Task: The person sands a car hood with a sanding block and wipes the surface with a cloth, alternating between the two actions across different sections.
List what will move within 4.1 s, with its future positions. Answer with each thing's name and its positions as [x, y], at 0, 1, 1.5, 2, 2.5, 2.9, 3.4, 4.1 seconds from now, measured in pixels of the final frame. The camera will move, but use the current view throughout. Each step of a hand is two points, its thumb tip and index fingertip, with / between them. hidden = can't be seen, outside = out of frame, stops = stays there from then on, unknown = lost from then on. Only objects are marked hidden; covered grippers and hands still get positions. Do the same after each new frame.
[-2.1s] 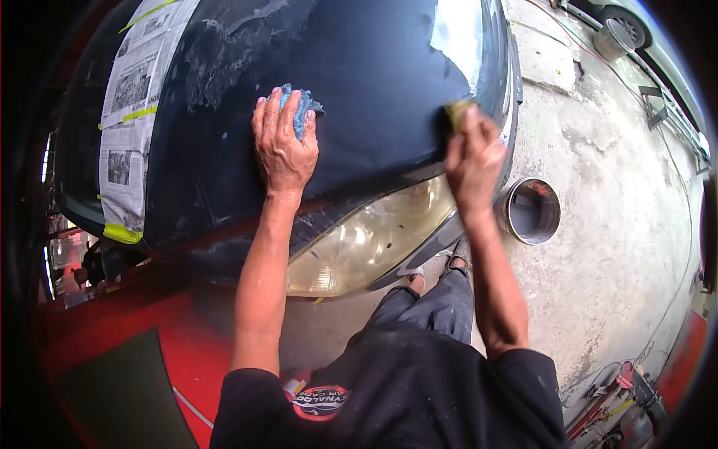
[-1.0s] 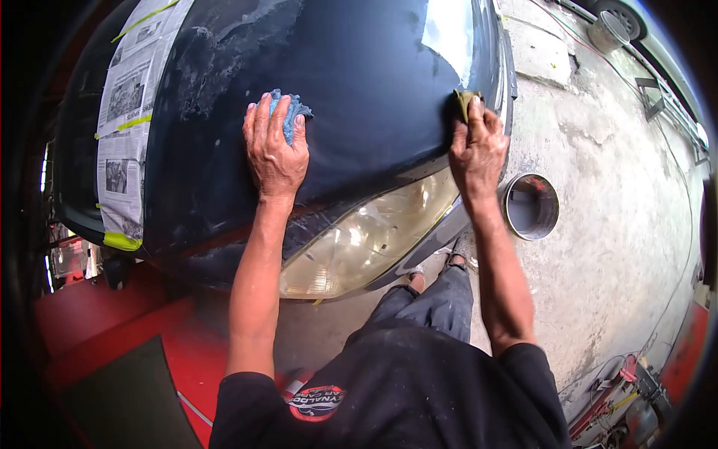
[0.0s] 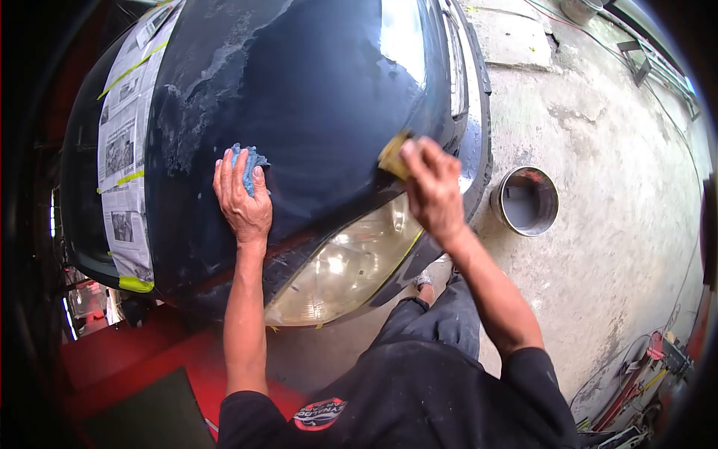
yellowish sanding block: [396, 157] [434, 68] [417, 118] [428, 122] [441, 56] [436, 67] [381, 135] [426, 56]
right hand: [413, 164]/[413, 132] [433, 100]/[440, 68] [425, 140]/[427, 105] [434, 132]/[442, 99] [440, 89]/[444, 58] [435, 98]/[436, 67] [396, 168]/[383, 128] [430, 79]/[425, 50]

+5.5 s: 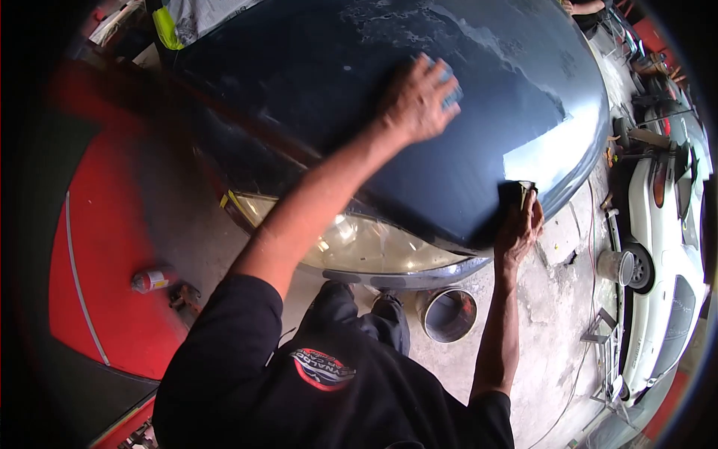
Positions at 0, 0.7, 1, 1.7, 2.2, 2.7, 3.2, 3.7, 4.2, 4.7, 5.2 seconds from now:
blue cloth: [448, 90] [494, 252] [436, 184] [417, 124] [415, 118] [453, 60] [340, 24] [287, 41] [286, 40] [291, 36] [293, 35]
yellowish sanding block: [525, 195] [536, 267] [494, 257] [505, 203] [495, 171] [469, 58] [467, 64] [462, 55] outside outside [440, 25]
left hand: [455, 107]/[451, 79] [483, 273]/[494, 263] [435, 195]/[448, 174] [422, 131]/[422, 108] [427, 134]/[418, 105] [457, 63]/[448, 52] [346, 25]/[339, 18] [292, 43]/[286, 32] [292, 41]/[287, 30] [296, 38]/[289, 28] [306, 38]/[292, 28]
right hand: [514, 207]/[532, 190] [531, 272]/[542, 261] [486, 275]/[503, 257] [502, 222]/[516, 199] [494, 188]/[499, 158] [471, 72]/[467, 47] [478, 80]/[467, 54] [473, 67]/[460, 42] [435, 15]/outside outside [451, 37]/[435, 13]

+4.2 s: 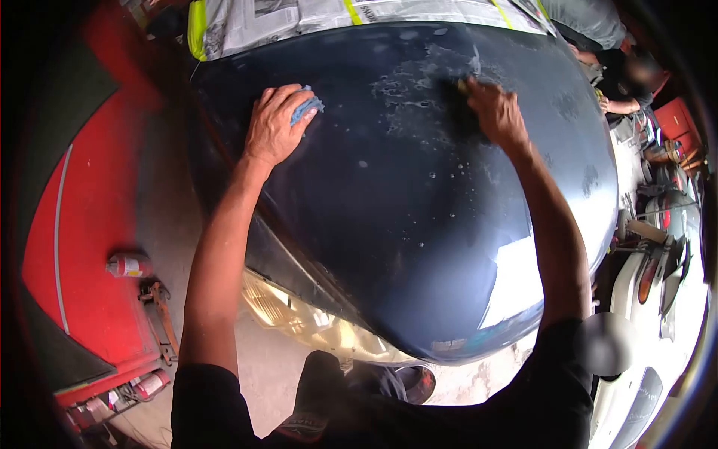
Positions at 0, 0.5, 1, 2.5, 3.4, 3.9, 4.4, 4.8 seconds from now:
yellowish sanding block: [467, 88] [458, 66] [476, 130] [448, 68] [465, 108] [494, 186] [471, 109] [454, 58]
left hand: [312, 109]/[310, 93] [317, 106]/[313, 91] [327, 110]/[316, 92] stops
right hand: [474, 112]/[470, 86] [465, 82]/[459, 60] [483, 146]/[476, 116] [460, 83]/[450, 60] [473, 125]/[464, 97] [499, 195]/[493, 162] [479, 121]/[469, 96] [461, 74]/[455, 53]

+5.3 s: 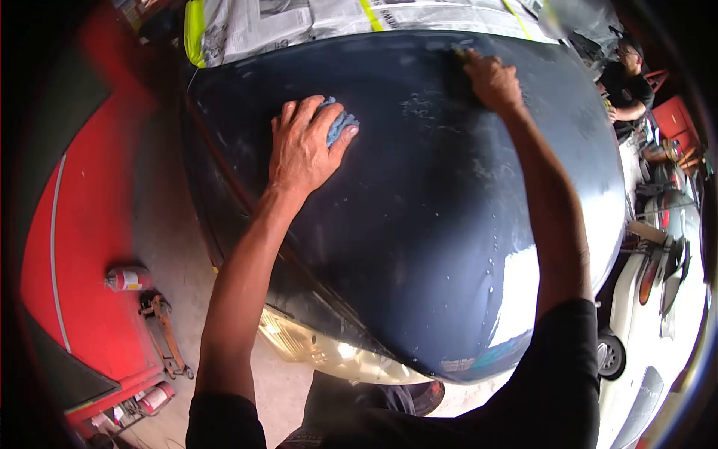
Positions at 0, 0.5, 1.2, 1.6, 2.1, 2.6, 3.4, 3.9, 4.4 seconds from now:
blue cloth: [339, 122] [396, 142] [564, 211] [552, 210] [552, 209] [545, 174] [553, 207] stops
yellowish sanding block: [463, 56] [471, 174] [499, 160] [519, 245] [521, 170] [520, 173] [511, 160] [515, 132] [520, 145]
left hand: [350, 130]/[338, 107] [420, 135]/[411, 126] [513, 182]/[495, 140] [502, 260]/[522, 242] [515, 193]/[523, 171] [513, 200]/[521, 178] [510, 171]/[515, 151] [511, 149]/[514, 129] [513, 162]/[518, 142]
right hand: [466, 71]/[469, 54] [450, 194]/[481, 162] [545, 221]/[563, 196] [544, 216]/[558, 197] [542, 215]/[552, 203] [542, 179]/[545, 172] [551, 207]/[558, 200] stops

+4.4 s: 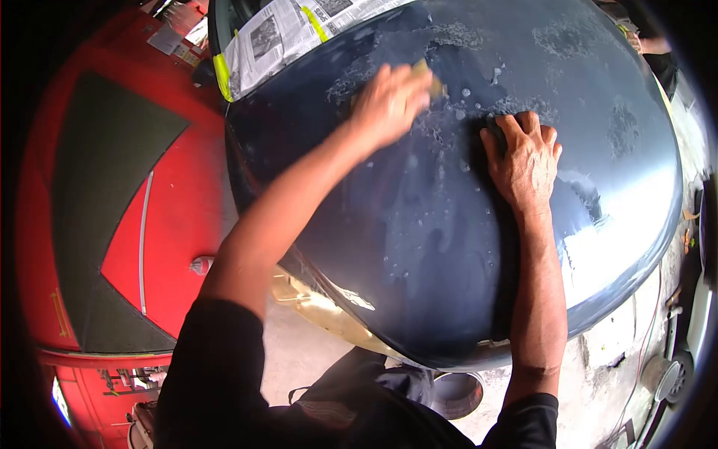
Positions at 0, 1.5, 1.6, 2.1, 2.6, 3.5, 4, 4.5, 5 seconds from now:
blue cloth: [498, 132] [529, 125] [528, 124] [527, 126] [524, 127] [518, 128] stops
yellowish sanding block: [426, 81] [431, 67] [424, 54] [374, 48] [380, 46] [393, 117] [401, 118] [418, 121] [422, 91]
left hand: [424, 100]/[426, 79] [443, 95]/[439, 74] [440, 78]/[430, 59] [387, 66]/[379, 51] [385, 63]/[383, 49] [389, 135]/[393, 110] [399, 137]/[402, 108] [416, 141]/[420, 114] [423, 110]/[422, 88]
right hand: [489, 134]/[500, 123] [516, 120]/[530, 113] [514, 120]/[528, 114] [510, 122]/[525, 116] [506, 123]/[522, 116] [502, 125]/[519, 117] stops

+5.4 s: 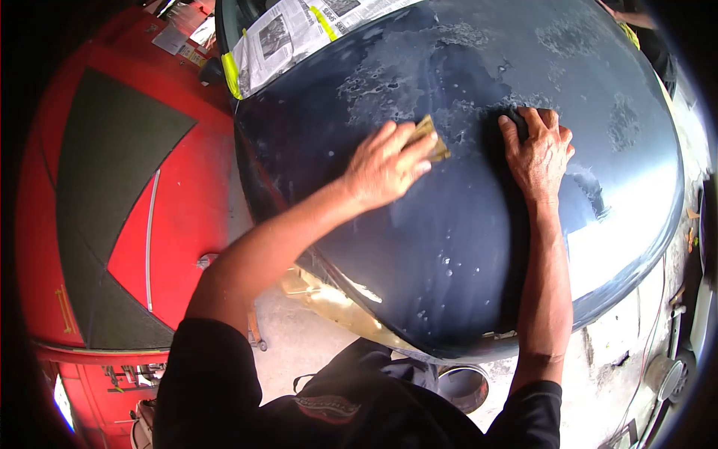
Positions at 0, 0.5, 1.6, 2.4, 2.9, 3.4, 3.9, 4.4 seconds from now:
blue cloth: [517, 122] [518, 122] [548, 118] [540, 118] stops
yellowish sanding block: [429, 140] [441, 138] [481, 75] [410, 156] [397, 135] [395, 156] [439, 183] [453, 172]
left hand: [427, 154]/[433, 128] [437, 154]/[441, 125] [485, 100]/[484, 80] [412, 165]/[415, 135] [403, 148]/[405, 122] [394, 168]/[400, 141] [435, 196]/[445, 168] [451, 189]/[463, 159]
right hand: [505, 120]/[520, 111] [505, 120]/[519, 112] [533, 110]/[543, 106] [524, 112]/[537, 108] stops

